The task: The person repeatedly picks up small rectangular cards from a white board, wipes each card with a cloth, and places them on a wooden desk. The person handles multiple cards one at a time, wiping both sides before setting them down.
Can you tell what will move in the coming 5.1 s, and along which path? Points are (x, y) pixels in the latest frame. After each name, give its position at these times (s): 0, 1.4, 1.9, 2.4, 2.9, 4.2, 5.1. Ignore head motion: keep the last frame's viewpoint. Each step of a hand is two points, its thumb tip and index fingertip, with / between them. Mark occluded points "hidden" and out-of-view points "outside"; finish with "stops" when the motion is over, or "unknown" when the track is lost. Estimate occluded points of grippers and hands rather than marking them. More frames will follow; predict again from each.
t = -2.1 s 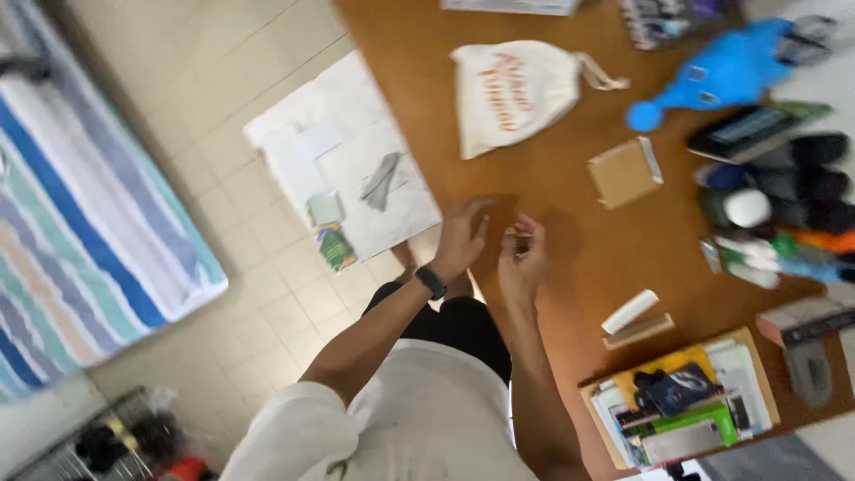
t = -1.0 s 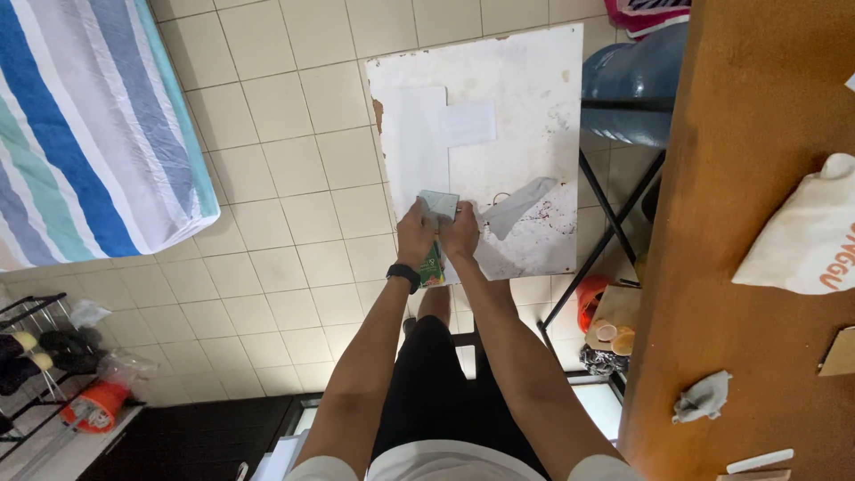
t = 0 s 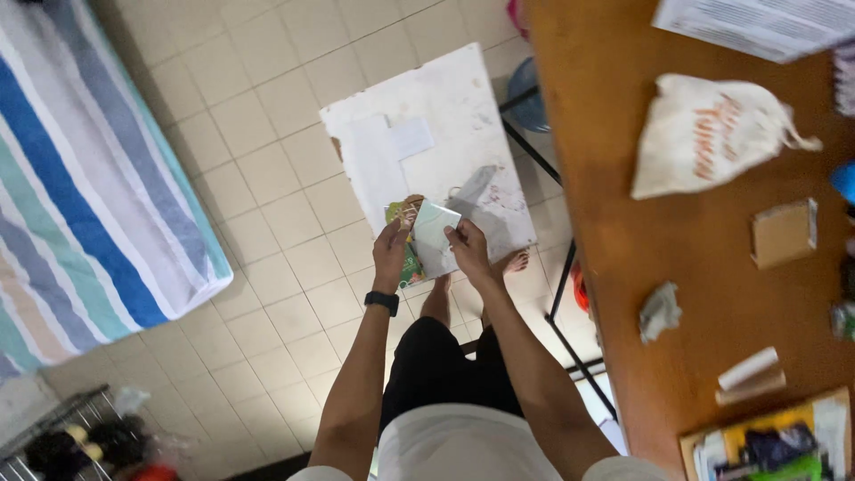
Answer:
pale green square card: (436, 224) (790, 438) outside (835, 416) outside outside (790, 340)
small crumpled light gray cloth: (659, 311) (802, 411) outside (833, 433) (854, 465) (794, 396) (662, 314)
left hand: (407, 230)/(400, 219) (842, 426)/(831, 432) outside outside outside outside (798, 347)/(833, 355)
right hand: (449, 227)/(452, 235) (834, 463)/outside outside outside outside outside (756, 350)/(770, 324)

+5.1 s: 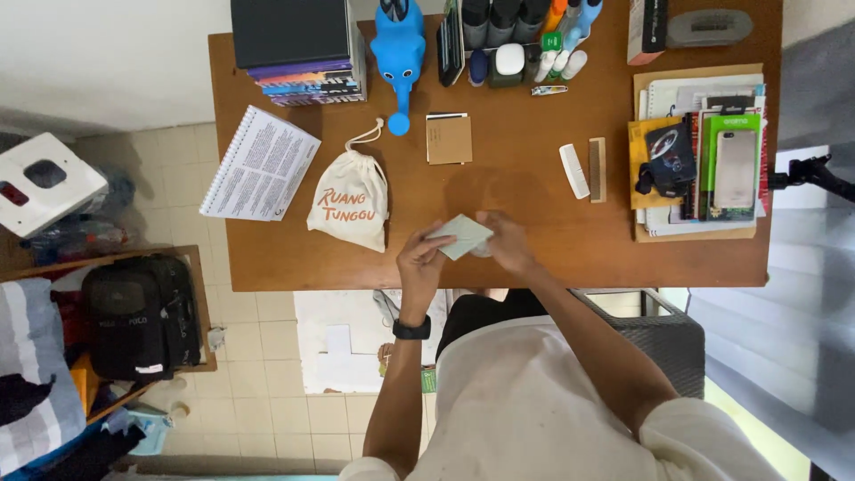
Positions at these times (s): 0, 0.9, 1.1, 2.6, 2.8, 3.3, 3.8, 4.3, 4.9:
pale green square card: (460, 237) (462, 142) (457, 144) (446, 142) stops
round brown lettered sticker: (386, 353) (386, 353) (386, 353) (386, 353) (386, 353) (388, 358) (391, 363) (394, 365) (458, 304)
left hand: (454, 246)/(455, 237) (455, 158)/(442, 135) (452, 157)/(442, 136) (399, 354)/(391, 346) (396, 385)/(390, 380) (386, 375)/(382, 371) (385, 378)/(381, 373) (376, 366)/(380, 358) (436, 303)/(437, 286)
right hand: (485, 236)/(475, 213) (475, 140)/(481, 128) (472, 141)/(477, 131) (399, 350)/(386, 349) (397, 366)/(389, 362) (384, 370)/(364, 361) (380, 365)/(374, 363) (393, 362)/(382, 361) (479, 255)/(476, 248)

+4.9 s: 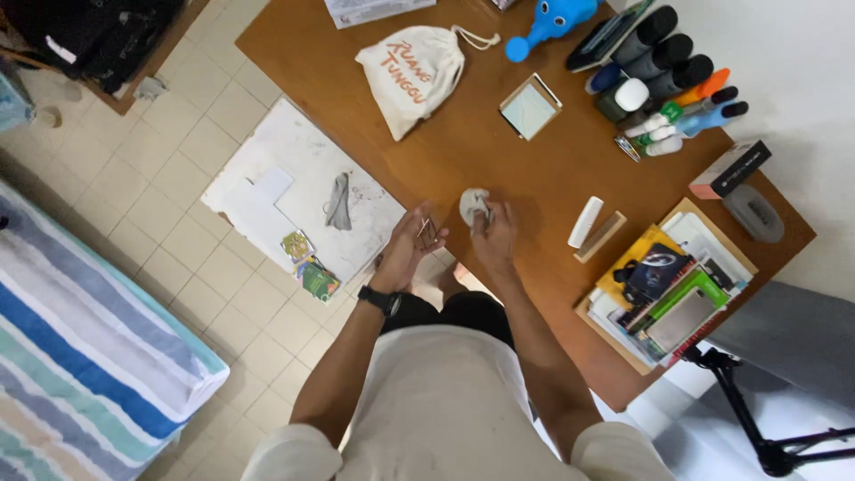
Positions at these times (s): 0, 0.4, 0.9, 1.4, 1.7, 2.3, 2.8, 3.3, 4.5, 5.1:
round brown lettered sticker: (426, 234) (469, 235) (551, 202) (554, 190) (556, 182) (521, 189) (494, 194) (482, 176) (524, 121) (520, 114)
small crumpled light gray cloth: (474, 206) (479, 226) (565, 214) (532, 189) (584, 208) (504, 190) (511, 203) (520, 179) (460, 189) (460, 189)
left hand: (419, 212)/(429, 203) (481, 192)/(501, 199) (573, 180)/(585, 172) (572, 161)/(590, 163) (560, 153)/(585, 153) (515, 198)/(521, 194) (509, 180)/(513, 184) (490, 157)/(488, 161) (513, 101)/(516, 90) (515, 118)/(519, 98)
right hand: (480, 211)/(483, 204) (494, 239)/(487, 204) (571, 211)/(579, 206) (543, 202)/(559, 169) (614, 207)/(602, 196) (515, 215)/(522, 185) (501, 192)/(510, 208) (531, 181)/(526, 187) (536, 133)/(542, 126) (534, 131)/(542, 119)

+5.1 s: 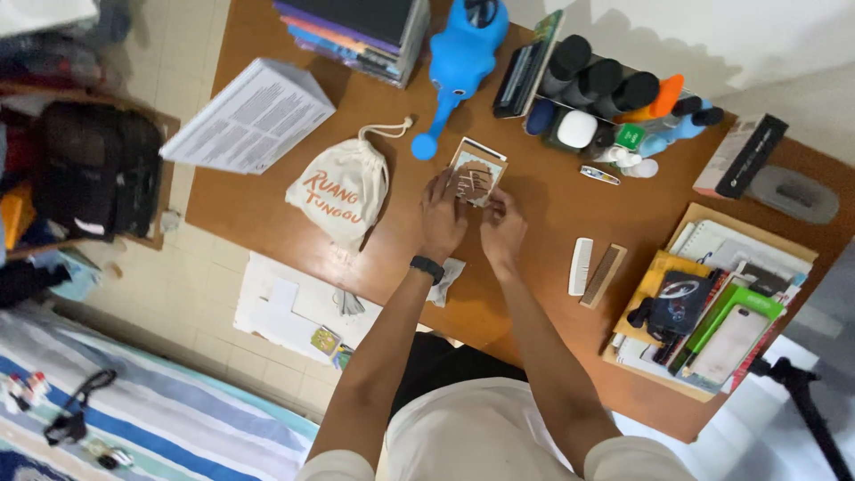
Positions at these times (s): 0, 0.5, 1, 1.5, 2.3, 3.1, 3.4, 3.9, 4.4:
yellow-green sticker with pink spots: (326, 341) (326, 341) (326, 341) (323, 340) (322, 334) (311, 387) (342, 389) (387, 392) (461, 397)
small crumpled light gray cloth: (446, 281) (446, 281) (446, 281) (446, 281) (446, 281) (446, 281) (436, 274) (424, 354) (486, 331)
left hand: (464, 199)/(461, 176) (366, 317)/(363, 305) (312, 385)/(311, 373) (315, 356)/(311, 347) (311, 360)/(306, 347) (290, 393)/(303, 371) (313, 391)/(325, 363) (383, 349)/(431, 331) (439, 377)/(508, 379)
right hand: (489, 208)/(492, 191) (374, 306)/(365, 301) (320, 371)/(317, 367) (325, 341)/(325, 328) (323, 335)/(330, 334) (356, 348)/(351, 345) (415, 306)/(411, 287) (431, 406)/(404, 388) (488, 412)/(465, 387)

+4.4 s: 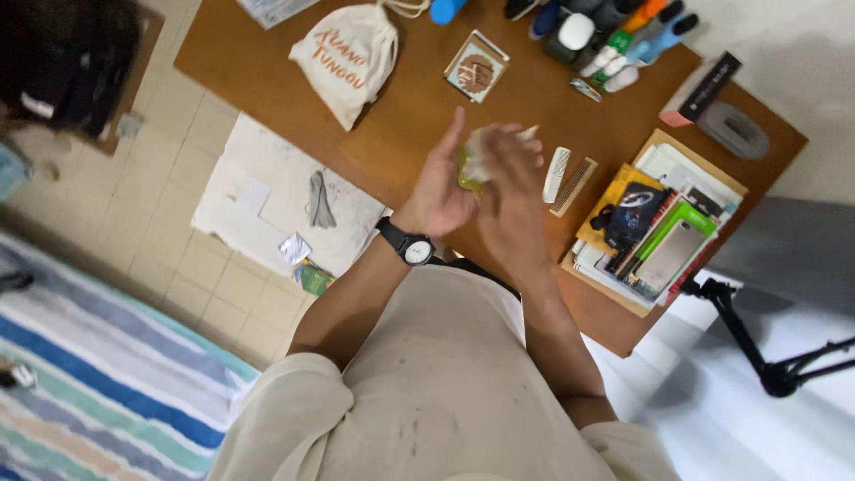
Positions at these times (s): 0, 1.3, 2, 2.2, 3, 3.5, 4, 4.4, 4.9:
yellow-green sticker with pink spots: (469, 167) (471, 144) (483, 173) (470, 170) (467, 177) (454, 169) (417, 142) (467, 108) (474, 79)
small crumpled light gray cloth: (488, 154) (486, 161) (504, 201) (504, 186) (505, 196) (463, 198) (428, 185) stops
left hand: (466, 103)/(524, 120) (467, 131)/(486, 125) (478, 171)/(481, 167) (466, 167)/(470, 165) (456, 169)/(458, 166) (446, 156)/(444, 158) (405, 135)/(405, 128) (442, 99)/(441, 87) (463, 95)/(464, 67)
right hand: (491, 183)/(479, 142) (471, 168)/(458, 132) (482, 187)/(496, 188) (493, 190)/(507, 175) (501, 181)/(509, 168) (443, 169)/(456, 182) (448, 147)/(446, 143) (481, 111)/(485, 107) (485, 85)/(489, 79)

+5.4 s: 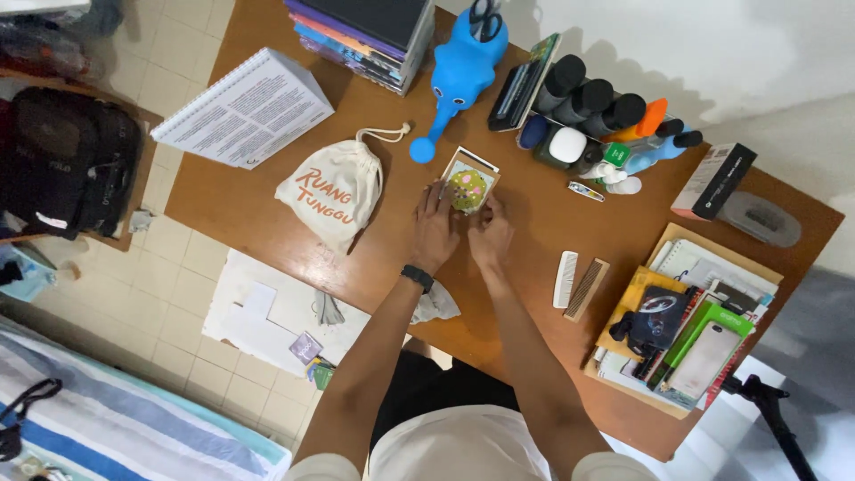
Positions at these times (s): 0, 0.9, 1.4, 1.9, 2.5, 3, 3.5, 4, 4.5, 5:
purple square Odoo card: (306, 347) (306, 347) (303, 348) (273, 357) (289, 389) (363, 377) (446, 390) (493, 413) (497, 372) (525, 364)
small crumpled light gray cloth: (436, 303) (436, 303) (436, 303) (436, 303) (436, 303) (432, 321) (479, 367) (519, 365) (556, 366) (587, 369)
left hand: (455, 216)/(452, 187) (290, 379)/(282, 372) (296, 359)/(290, 352) (267, 371)/(258, 365) (269, 385)/(272, 355) (325, 362)/(359, 341) (426, 364)/(448, 362) (505, 411)/(506, 405) (488, 364)/(491, 360) (529, 373)/(522, 357)
right hand: (475, 212)/(486, 195) (310, 358)/(305, 351) (311, 347)/(312, 331) (272, 357)/(278, 353) (362, 350)/(367, 344) (429, 348)/(421, 337) (484, 414)/(478, 403) (497, 389)/(520, 374) (558, 420)/(568, 409) (590, 424)/(593, 422)

